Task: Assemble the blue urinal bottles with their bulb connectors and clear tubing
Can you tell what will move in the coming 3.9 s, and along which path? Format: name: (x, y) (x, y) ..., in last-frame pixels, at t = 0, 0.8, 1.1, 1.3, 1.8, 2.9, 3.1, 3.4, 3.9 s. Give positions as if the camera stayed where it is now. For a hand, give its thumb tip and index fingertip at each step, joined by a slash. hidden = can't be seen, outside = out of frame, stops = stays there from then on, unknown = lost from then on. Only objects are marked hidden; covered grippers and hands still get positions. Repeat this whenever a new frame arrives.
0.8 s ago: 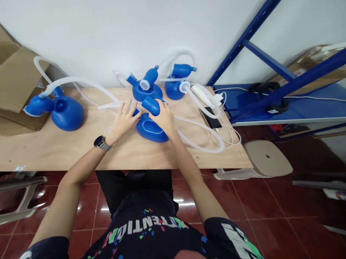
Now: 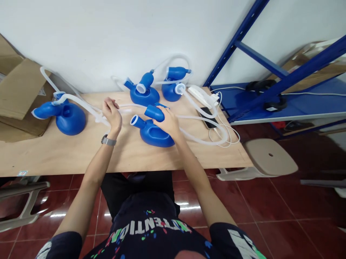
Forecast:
blue bulb connector: (155, 113) (155, 113) (155, 115) (155, 115) (156, 114) (145, 136) (137, 135) (139, 146) (146, 154)
blue urinal bottle: (156, 134) (157, 135) (158, 136) (158, 136) (157, 135) (149, 131) stops
clear tubing with white cap: (190, 117) (180, 112) (181, 111) (181, 111) (180, 110) (174, 119) (174, 119) (171, 120) (171, 119)
left hand: (110, 98)/(117, 101) (142, 125)/(134, 129) (142, 129)/(133, 131) (142, 129)/(135, 133) (137, 124)/(130, 130) (145, 140)/(142, 124) (134, 135)/(130, 127) (137, 149)/(132, 140) (141, 167)/(143, 165)
right hand: (153, 119)/(156, 106) (154, 120)/(154, 106) (155, 122)/(153, 108) (155, 122)/(154, 108) (155, 120)/(153, 106) (143, 142)/(142, 127) (150, 141)/(152, 132) (159, 141)/(152, 157) (154, 145)/(160, 158)

